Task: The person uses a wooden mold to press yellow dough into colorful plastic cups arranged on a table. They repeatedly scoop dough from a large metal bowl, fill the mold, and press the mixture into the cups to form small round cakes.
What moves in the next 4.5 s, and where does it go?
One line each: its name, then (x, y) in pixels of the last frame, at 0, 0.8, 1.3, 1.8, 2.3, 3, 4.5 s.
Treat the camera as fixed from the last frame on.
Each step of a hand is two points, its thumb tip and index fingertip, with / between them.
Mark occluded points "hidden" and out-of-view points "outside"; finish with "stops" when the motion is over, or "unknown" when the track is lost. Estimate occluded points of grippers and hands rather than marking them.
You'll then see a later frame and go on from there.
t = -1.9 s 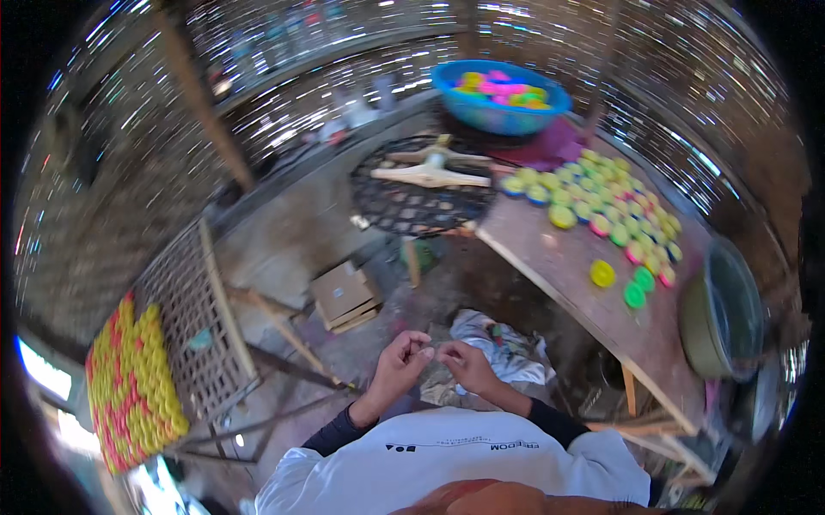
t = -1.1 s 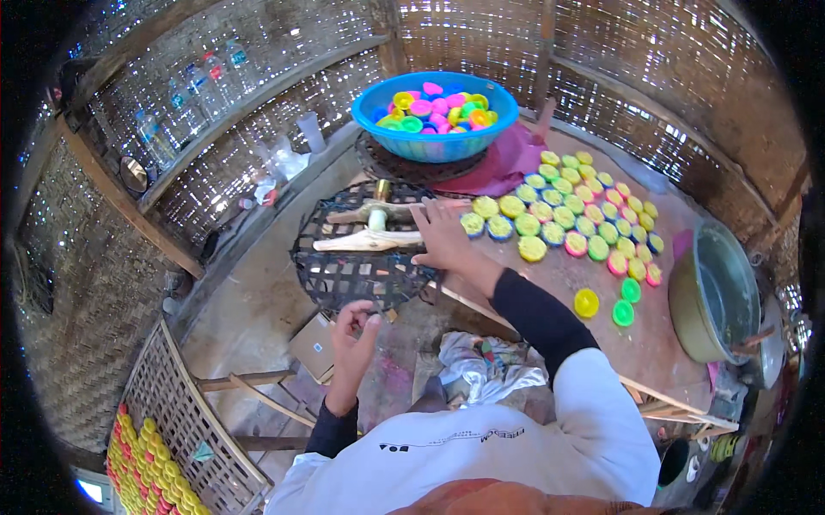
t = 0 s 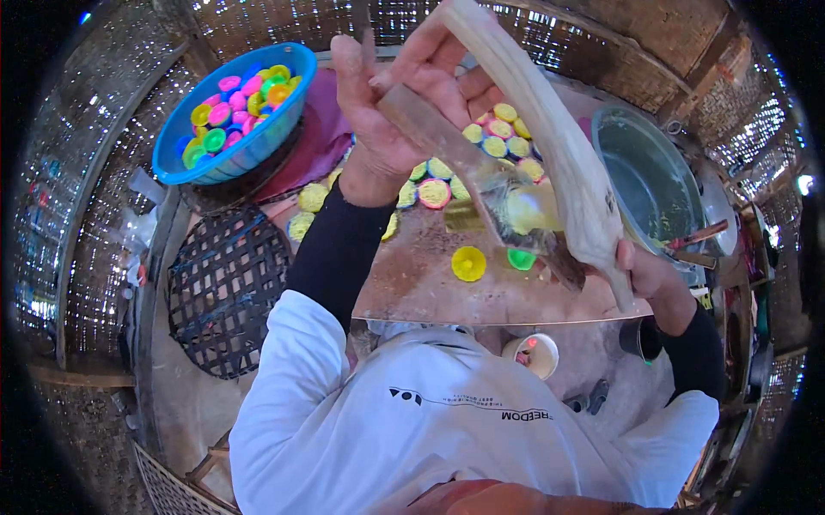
pale wooden press handle with white plunger: (574, 187) (512, 185) (496, 200) (490, 207) (481, 209) (484, 214) (560, 236)
wooden press handle with brass barrel: (516, 206) (474, 193) (466, 210) (463, 218) (456, 222) (458, 227) (535, 234)
left hand: (318, 46)/(451, 1) (391, 165)/(438, 116) (393, 175)/(428, 143) (394, 174)/(423, 163) (389, 168)/(414, 165) (396, 163)/(417, 161) (477, 252)/(473, 257)
right hand: (616, 249)/(564, 238) (575, 222)/(541, 255) (553, 233)/(532, 264) (545, 237)/(538, 277) (534, 238)/(547, 269) (538, 244)/(557, 273) (577, 271)/(557, 291)

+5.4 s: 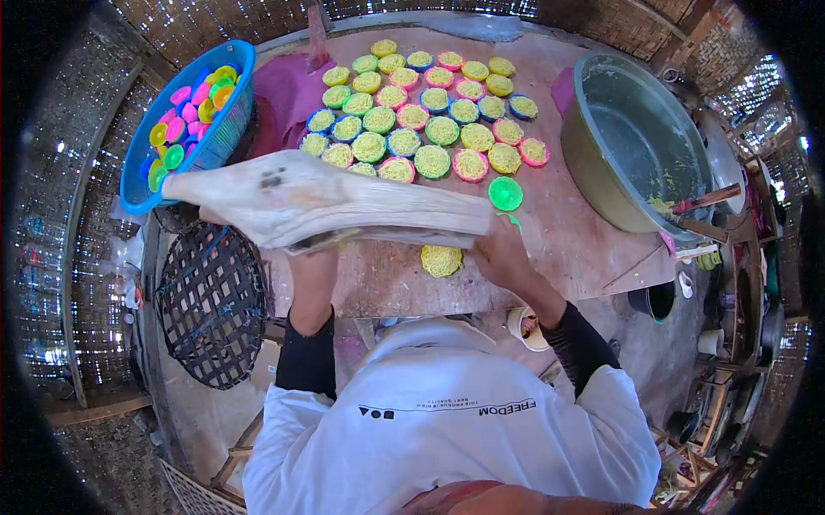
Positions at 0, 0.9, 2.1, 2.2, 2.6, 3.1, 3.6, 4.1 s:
pale wooden press handle with white plunger: (290, 196) (288, 192) (289, 186) (288, 187) (284, 191) (277, 195) (245, 215) (221, 243)
wooden press handle with brass barrel: (316, 241) (301, 234) (302, 229) (302, 229) (297, 232) (291, 235) (264, 255) (242, 270)
yellow plastic cup: (441, 259) (441, 259) (441, 259) (441, 259) (441, 259) (441, 259) (424, 247) (355, 208)
left hand: (337, 225)/(315, 203) (332, 223)/(302, 196) (334, 222)/(304, 192) (333, 222)/(302, 192) (329, 223)/(299, 196) (321, 226)/(295, 204) (291, 240)/(262, 221) (264, 258)/(238, 243)
right hand: (473, 246)/(466, 229) (480, 250)/(466, 240) (485, 272)/(476, 267) (484, 273)/(474, 267) (477, 254)/(461, 242) (463, 248)/(446, 238) (437, 268)/(418, 214) (434, 212)/(436, 156)

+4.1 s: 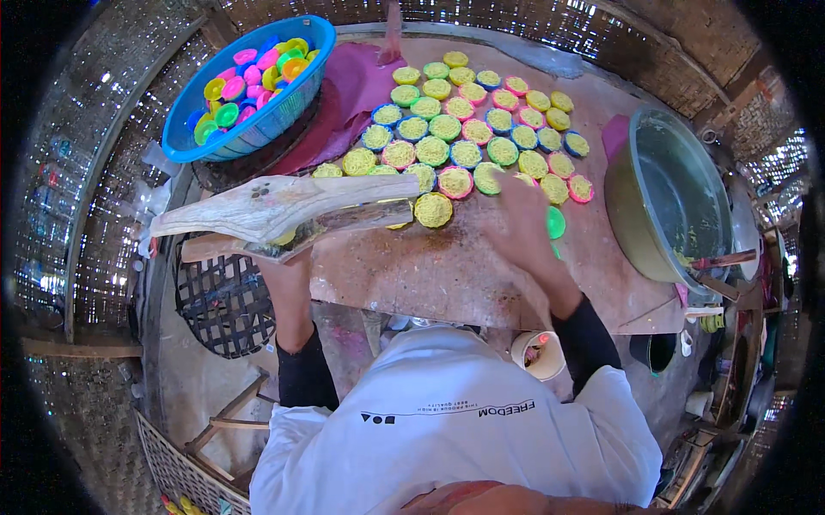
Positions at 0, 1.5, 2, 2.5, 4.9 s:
pale wooden press handle with white plunger: (271, 209) (564, 247) (535, 247) (541, 245) (505, 218)
wooden press handle with brass barrel: (286, 241) (536, 260) (507, 261) (515, 258) hidden
left hand: (313, 234)/(287, 213) (455, 121)/(485, 143) (436, 141)/(445, 168) (451, 146)/(455, 169) (510, 239)/(513, 190)
right hand: (485, 225)/(500, 173) (588, 270)/(569, 310) (549, 280)/(558, 307) (559, 272)/(581, 307) (556, 254)/(526, 262)

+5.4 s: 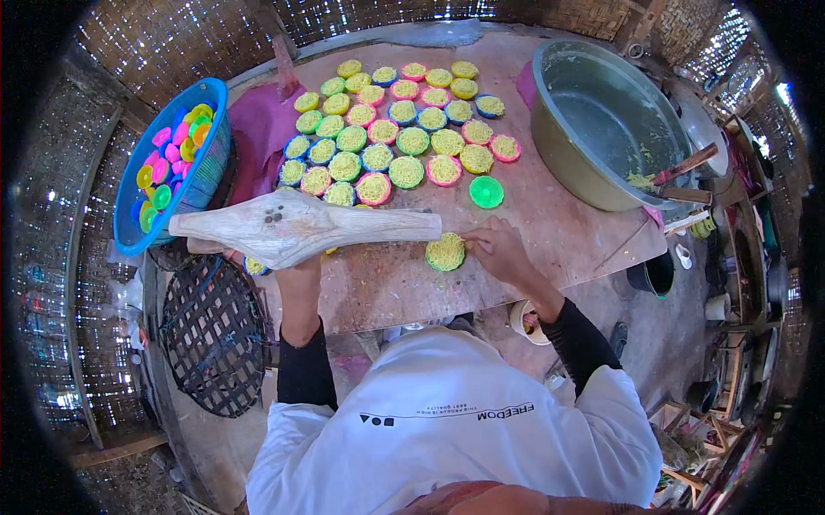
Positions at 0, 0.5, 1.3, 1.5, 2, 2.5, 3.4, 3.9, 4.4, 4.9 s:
pale wooden press handle with white plunger: (284, 228) (281, 225) (232, 277) (251, 294) (289, 297) (419, 270) (627, 179) (601, 69) (612, 100) (600, 112)
wooden press handle with brass barrel: (213, 245) (215, 247) (182, 314) (193, 329) (217, 353) (368, 264) (407, 303) (548, 128) (602, 133) (603, 158)
green plastic cup: (445, 251) (445, 251) (465, 122) (491, 71) hidden hidden (498, 88) stops
dough spatula: (683, 196) (683, 196) (683, 196) (683, 196) (683, 196) (683, 196) hidden hidden (658, 177) (669, 171)
left hand: (319, 230)/(298, 209) (319, 234)/(295, 215) (263, 271)/(249, 263) (278, 289)/(264, 280) (305, 284)/(292, 273) (412, 267)/(407, 239) (418, 342)/(437, 296) (579, 99)/(553, 56) (617, 118)/(607, 91) (596, 135)/(595, 110)
right hand: (473, 247)/(466, 236) (468, 249)/(466, 243) (464, 141)/(474, 100) (482, 73)/(505, 51) (450, 53)/(456, 38) (417, 45)/(406, 49) (736, 175)/(722, 178) (644, 185)/(649, 178) (660, 186)/(661, 191) (674, 194)/(674, 195)

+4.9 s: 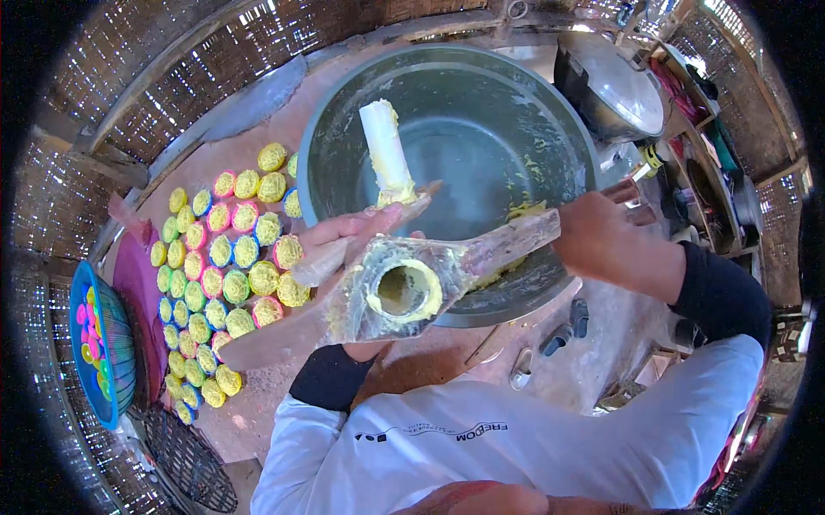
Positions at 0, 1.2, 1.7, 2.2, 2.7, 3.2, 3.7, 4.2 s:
pale wooden press handle with white plunger: (393, 209) (388, 206) (307, 116) (123, 256) (102, 345) (85, 368) (88, 356) (99, 334)
wooden press handle with brass barrel: (404, 290) (402, 261) (334, 192) (180, 302) (160, 352) (121, 376) (123, 362) (140, 341)
dough spatula: (548, 232) (511, 262) (581, 281) (348, 438) (180, 433) (149, 424) (212, 436) (225, 417)
left hand: (398, 245)/(377, 218) (418, 229)/(377, 191) (389, 197)/(334, 116) (231, 298)/(166, 264) (163, 356)/(134, 351) (130, 366)/(101, 362) (118, 368)/(107, 342) (140, 346)/(123, 328)
right hand: (567, 248)/(569, 244) (513, 268)/(517, 263) (635, 292)/(627, 274) (454, 405)/(421, 367) (218, 411)/(218, 388) (244, 447)/(232, 416) (271, 443)/(252, 426) (275, 431)/(257, 409)

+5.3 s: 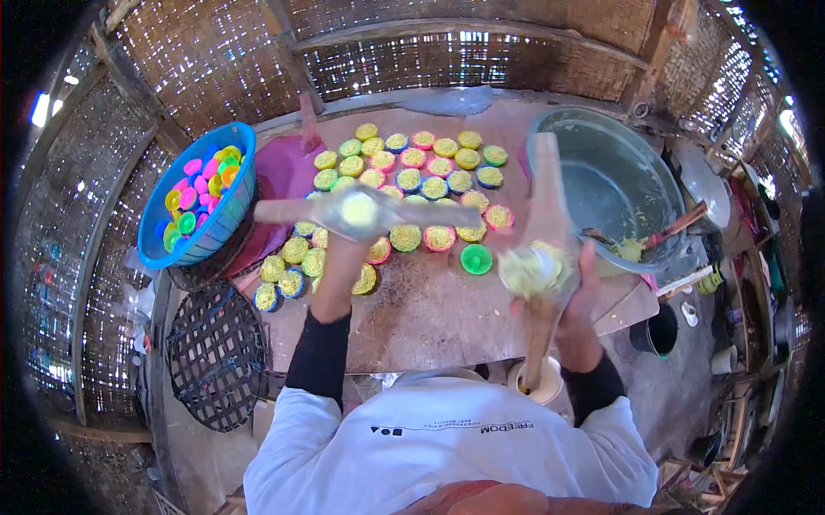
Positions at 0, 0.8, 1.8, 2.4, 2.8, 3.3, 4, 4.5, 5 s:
pale wooden press handle with white plunger: (539, 268) (566, 283) (534, 305) (603, 279) (538, 274) (449, 263) (432, 283) stops
wooden press handle with brass barrel: (357, 211) (453, 292) (498, 310) (569, 274) (500, 274) (418, 289) (412, 302) stops
green plastic cup: (476, 260) (476, 260) (476, 260) (478, 261) (426, 304) (416, 309) stops
left hand: (393, 217)/(388, 201) (469, 327)/(466, 283) (499, 329)/(496, 306) (469, 283)/(474, 271) (422, 326)/(419, 308) (280, 207)/(343, 155) (324, 223)/(336, 238) (322, 220)/(334, 240) (331, 223)/(341, 242)
right hand: (590, 242)/(514, 239) (548, 316)/(581, 217) (526, 351)/(535, 289) (589, 340)/(570, 318) (535, 335)/(522, 319) (492, 286)/(481, 308) (456, 297)/(482, 319) (453, 294)/(493, 307) (456, 296)/(500, 311)

